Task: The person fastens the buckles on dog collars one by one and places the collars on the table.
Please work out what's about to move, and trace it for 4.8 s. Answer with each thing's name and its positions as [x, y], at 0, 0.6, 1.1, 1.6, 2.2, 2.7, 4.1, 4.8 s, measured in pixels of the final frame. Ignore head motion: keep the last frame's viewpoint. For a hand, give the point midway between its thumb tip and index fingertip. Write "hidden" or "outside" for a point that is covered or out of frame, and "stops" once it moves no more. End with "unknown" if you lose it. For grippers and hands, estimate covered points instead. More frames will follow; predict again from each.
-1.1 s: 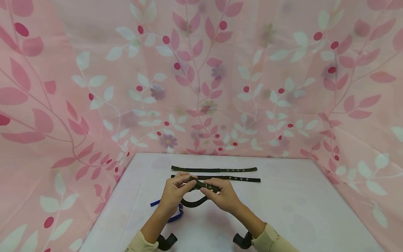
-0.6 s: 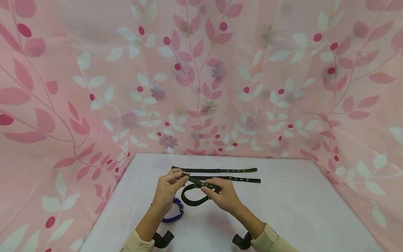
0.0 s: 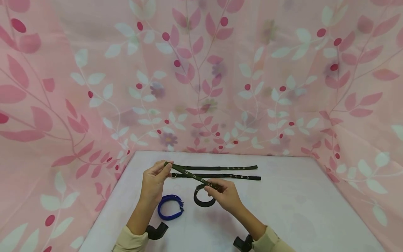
left hand: [170, 164] [170, 165] [171, 166] [188, 178] [203, 184] [202, 185] [200, 189] [196, 185]
right hand: [203, 189] [205, 188] [205, 186] [209, 179] [210, 181] [209, 182] [215, 177] [210, 183]

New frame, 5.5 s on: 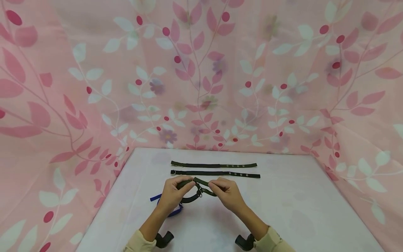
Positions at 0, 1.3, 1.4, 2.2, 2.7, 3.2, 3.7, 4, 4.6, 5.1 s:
left hand: [193, 183] [196, 188] [196, 188] [196, 191] [200, 192] [197, 188] [194, 182] [192, 180] [177, 170] [179, 176]
right hand: [206, 187] [212, 177] [210, 179] [201, 193] [199, 194] [197, 192] [198, 190] [198, 190] [200, 190] [208, 184]

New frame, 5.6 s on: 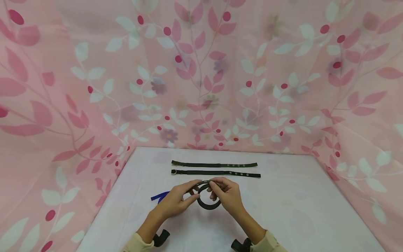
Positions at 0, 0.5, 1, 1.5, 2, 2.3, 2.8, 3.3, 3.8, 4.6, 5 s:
olive green dog collar: [208, 193] [209, 190] [204, 193] [206, 191] [205, 191] [206, 195] [206, 202] stops
left hand: [200, 189] [204, 186] [201, 184] [202, 193] [199, 195] [202, 200] [199, 205] [198, 206] [197, 203] unknown
right hand: [208, 184] [210, 182] [206, 184] [212, 185] [209, 194] [208, 198] [208, 205] [206, 205] [209, 202] [225, 186] [236, 181]

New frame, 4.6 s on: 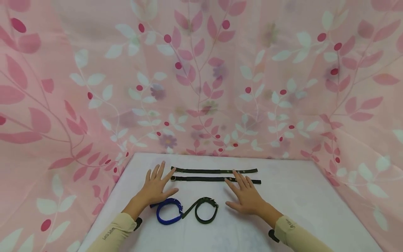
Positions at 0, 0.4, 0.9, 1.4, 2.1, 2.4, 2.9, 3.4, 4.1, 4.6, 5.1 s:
black dog collar: [216, 179] [216, 179] [216, 179] [215, 180] [213, 182] [212, 184] [211, 186] [210, 184] [206, 187] [209, 191] [210, 202]
right hand: [225, 192] [236, 187] [246, 185] [248, 185] [247, 189] [246, 189] [246, 190] [248, 188] [244, 179] [246, 178] [242, 174]

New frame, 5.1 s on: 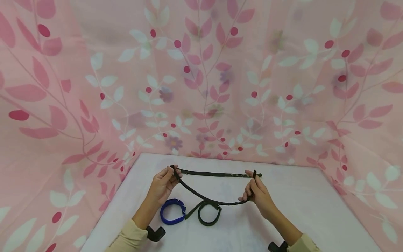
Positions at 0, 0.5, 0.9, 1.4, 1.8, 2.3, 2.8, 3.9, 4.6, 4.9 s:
black dog collar: [214, 202] [216, 207] [216, 203] [215, 208] [213, 208] [210, 204] [211, 202] [211, 202] [210, 189] [212, 184]
left hand: [173, 169] [181, 173] [183, 171] [191, 174] [198, 175] [206, 178] [209, 182] [210, 180] [192, 163] [176, 156]
right hand: [246, 176] [242, 181] [241, 179] [234, 183] [225, 183] [214, 183] [213, 183] [207, 182] [208, 183] [212, 180]

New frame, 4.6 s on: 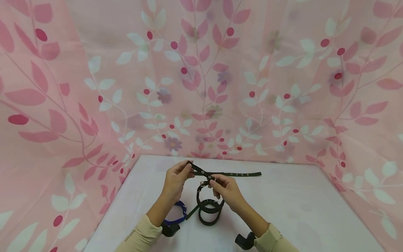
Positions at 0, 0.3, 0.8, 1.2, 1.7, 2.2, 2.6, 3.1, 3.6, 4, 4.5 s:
black dog collar: [210, 189] [212, 184] [211, 185] [213, 186] [214, 186] [214, 188] [213, 193] [213, 197] stops
left hand: [191, 164] [175, 157] [170, 157] [172, 160] [181, 171] [205, 187] [207, 191] [211, 199] [209, 199] stops
right hand: [207, 183] [211, 180] [209, 184] [212, 182] [213, 180] [214, 183] [213, 187] [215, 186] [218, 182] [224, 177] [227, 174]

